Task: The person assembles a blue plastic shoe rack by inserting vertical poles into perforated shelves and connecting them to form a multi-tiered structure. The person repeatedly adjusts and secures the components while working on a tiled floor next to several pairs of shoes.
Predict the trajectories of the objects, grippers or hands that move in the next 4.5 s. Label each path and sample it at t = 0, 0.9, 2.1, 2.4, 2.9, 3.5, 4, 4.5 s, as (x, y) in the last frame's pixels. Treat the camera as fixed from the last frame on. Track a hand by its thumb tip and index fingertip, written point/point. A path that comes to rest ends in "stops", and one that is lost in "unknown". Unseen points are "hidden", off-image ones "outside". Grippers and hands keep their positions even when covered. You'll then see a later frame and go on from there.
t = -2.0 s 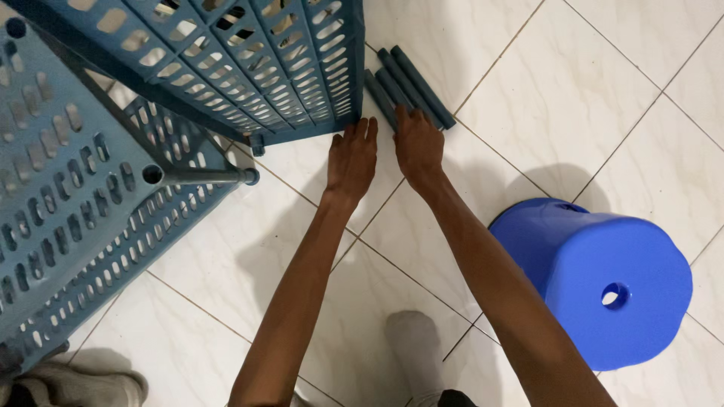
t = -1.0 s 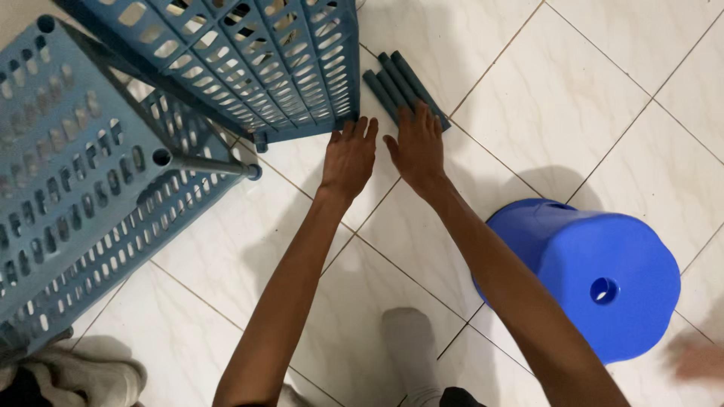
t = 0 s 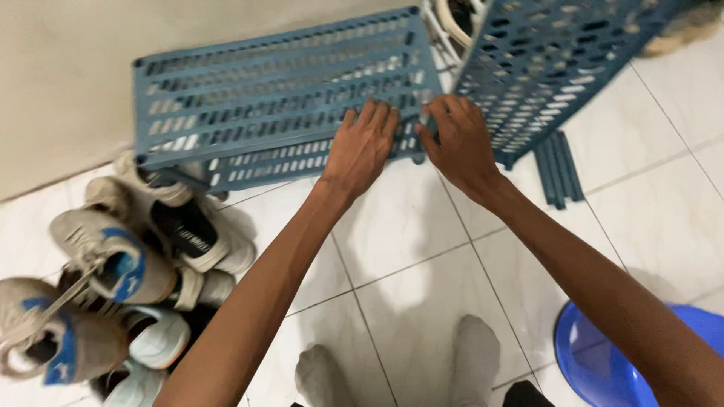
blue perforated shelf panel: (549, 62) (549, 62) (549, 62) (549, 62) (549, 62) (549, 62) (549, 62) (525, 51)
left hand: (379, 139)/(390, 108) (161, 178)/(145, 156) (141, 193)/(125, 168) (140, 196)/(125, 170) (180, 180)/(177, 152) (340, 139)/(341, 108) (474, 117)/(476, 84) (462, 72)/(440, 39)
right hand: (418, 128)/(426, 113) (195, 174)/(186, 155) (195, 164)/(165, 159) (189, 163)/(164, 157) (211, 172)/(196, 152) (358, 120)/(358, 109) (513, 105)/(522, 98) (558, 103)/(582, 105)

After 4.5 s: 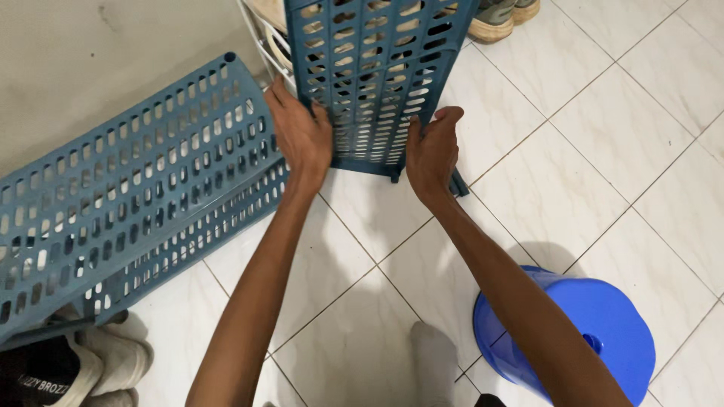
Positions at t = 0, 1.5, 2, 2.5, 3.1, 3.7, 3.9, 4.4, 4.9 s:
blue two-tier plastic shoe rack: (124, 198) (124, 198) (124, 198) (124, 198) (138, 172) (108, 182) (107, 183) (103, 178) (106, 185)
blue perforated shelf panel: (373, 68) (426, 28) (425, 28) (421, 47) stops
blue plastic pole: (302, 161) (302, 161) (302, 161) (305, 153) (308, 144) (308, 153) (305, 154) (301, 154) (305, 163)
left hand: (313, 104)/(278, 77) (382, 99)/(372, 89) (384, 94)/(367, 78) (288, 142)/(277, 124) (209, 205)/(204, 170) (270, 161)/(279, 122) (263, 162)/(282, 124) (266, 163)/(279, 124) (270, 174)/(280, 137)
right hand: (414, 117)/(435, 115) (483, 60)/(484, 54) (447, 69)/(472, 45) (321, 130)/(323, 112) (295, 142)/(299, 107) (290, 155)/(294, 147) (293, 158)/(291, 143) (281, 158)/(279, 138) (290, 172)/(295, 161)

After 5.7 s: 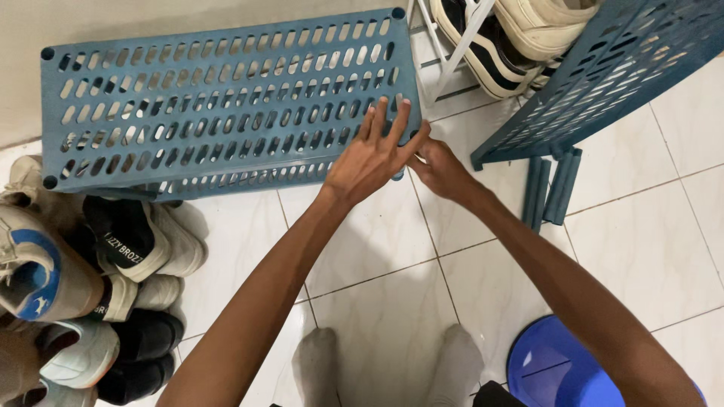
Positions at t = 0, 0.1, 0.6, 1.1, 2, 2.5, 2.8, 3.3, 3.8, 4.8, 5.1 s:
left hand: (395, 150)/(423, 119) (398, 158)/(423, 122) (391, 144)/(422, 119) (389, 144)/(420, 118) (388, 143)/(425, 119) (390, 144)/(425, 119) (388, 144)/(425, 121) (388, 139)/(426, 115) (392, 141)/(429, 113) (395, 138)/(427, 103) (397, 144)/(418, 111)
right hand: (401, 159)/(398, 145) (405, 158)/(404, 144) (398, 153)/(418, 119) (398, 152)/(398, 134) (405, 152)/(415, 116) (402, 153)/(400, 137) (403, 154)/(402, 145) (404, 148)/(410, 124) (404, 151)/(412, 125) (400, 154)/(406, 141) (395, 158)/(416, 139)

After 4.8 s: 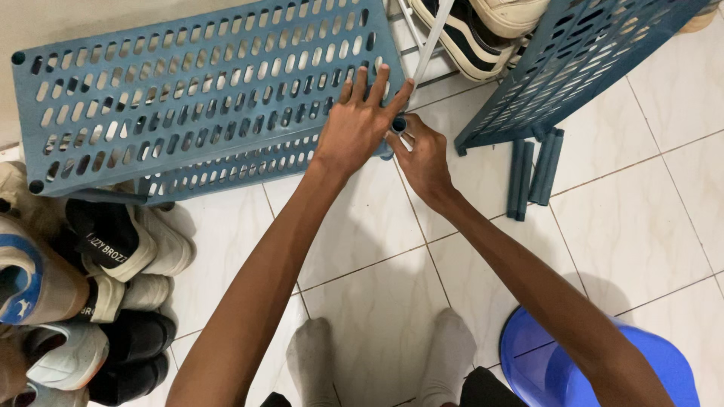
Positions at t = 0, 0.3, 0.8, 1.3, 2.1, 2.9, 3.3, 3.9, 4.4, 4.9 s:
blue two-tier plastic shoe rack: (206, 96) (200, 98) (210, 99) (209, 106) (212, 108) (216, 103) (229, 104) stops
blue plastic pole: (397, 130) (395, 130) (396, 132) (388, 137) (389, 136) (412, 137) (459, 157) (528, 174) (519, 160) (514, 173)
left hand: (378, 119)/(408, 81) (380, 125)/(399, 89) (368, 177)/(378, 143) (372, 181)/(374, 149) (371, 183)/(377, 149) (375, 181)/(384, 150) (406, 189)/(424, 157) (490, 203)/(514, 174) (479, 187)/(503, 160) (422, 175)/(438, 144)
right hand: (383, 135)/(389, 121) (379, 140)/(399, 119) (387, 148)/(388, 124) (382, 147)/(388, 138) (386, 147)/(384, 140) (397, 148)/(408, 136) (462, 176)/(474, 170) (530, 203)/(548, 189) (516, 182)/(535, 170) (448, 165)/(457, 153)

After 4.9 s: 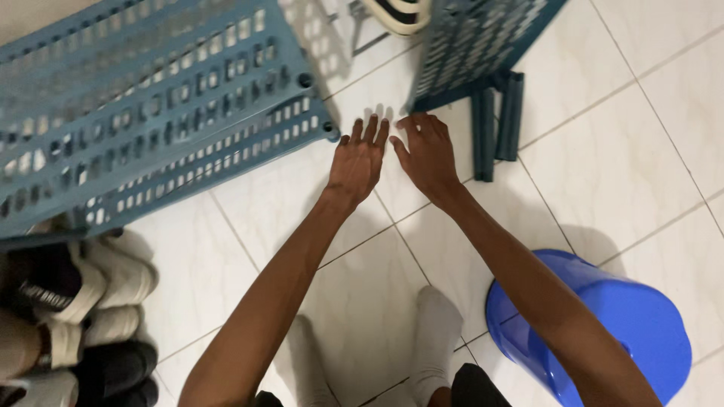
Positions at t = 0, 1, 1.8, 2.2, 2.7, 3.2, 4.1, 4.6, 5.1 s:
blue two-tier plastic shoe rack: (141, 113) (141, 113) (122, 125) (128, 126) (135, 112) (145, 111) (165, 149) (156, 158) (155, 160)
short blue plastic rack foot: (334, 135) (334, 135) (334, 135) hidden hidden hidden (374, 126) (366, 119) (364, 105)
left hand: (371, 154)/(382, 117) (250, 185)/(245, 152) (281, 161)/(280, 126) (272, 164)/(281, 122) (274, 158)/(280, 116) (290, 158)/(296, 115) (300, 161)/(306, 110) (339, 132)/(347, 90) (323, 132)/(338, 89)
right hand: (394, 139)/(401, 124) (268, 145)/(282, 148) (308, 147)/(314, 119) (300, 136)/(305, 115) (315, 130)/(318, 116) (337, 128)/(341, 114) (348, 115)/(349, 120) (343, 114)/(346, 133) (349, 113)/(359, 120)

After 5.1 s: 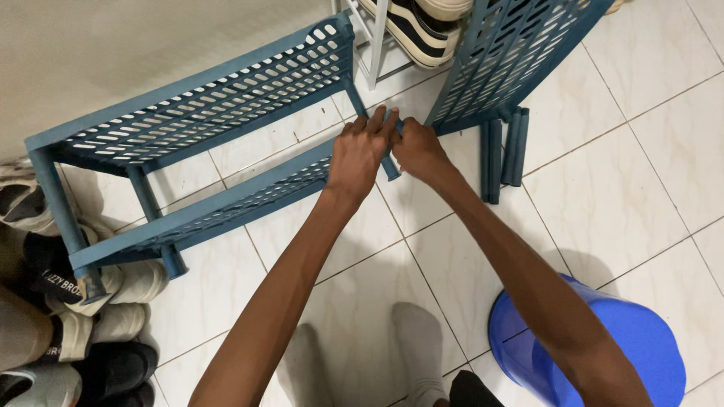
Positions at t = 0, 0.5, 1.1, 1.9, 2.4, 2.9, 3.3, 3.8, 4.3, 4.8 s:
blue two-tier plastic shoe rack: (213, 161) (211, 161) (214, 156) (209, 153) (210, 158) (215, 157) (217, 160) (234, 153) stops
short blue plastic rack foot: (400, 128) (400, 129) (399, 125) (397, 126) (399, 129) (399, 133) (398, 141) (475, 144) (492, 145) (488, 142)
left hand: (370, 147)/(391, 110) (370, 145)/(385, 109) (373, 144)/(384, 106) (373, 144)/(384, 107) (372, 147)/(383, 107) (374, 148)/(385, 111) (376, 145)/(391, 108) (434, 156)/(455, 134) (444, 171)/(461, 144) (436, 166)/(451, 138)
right hand: (393, 133)/(400, 140) (388, 137)/(396, 156) (388, 131)/(393, 148) (389, 142)/(404, 139) (391, 136)/(404, 136) (395, 142)/(408, 134) (408, 148)/(411, 127) (464, 141)/(475, 134) (489, 151)/(498, 139) (475, 140)/(490, 124)

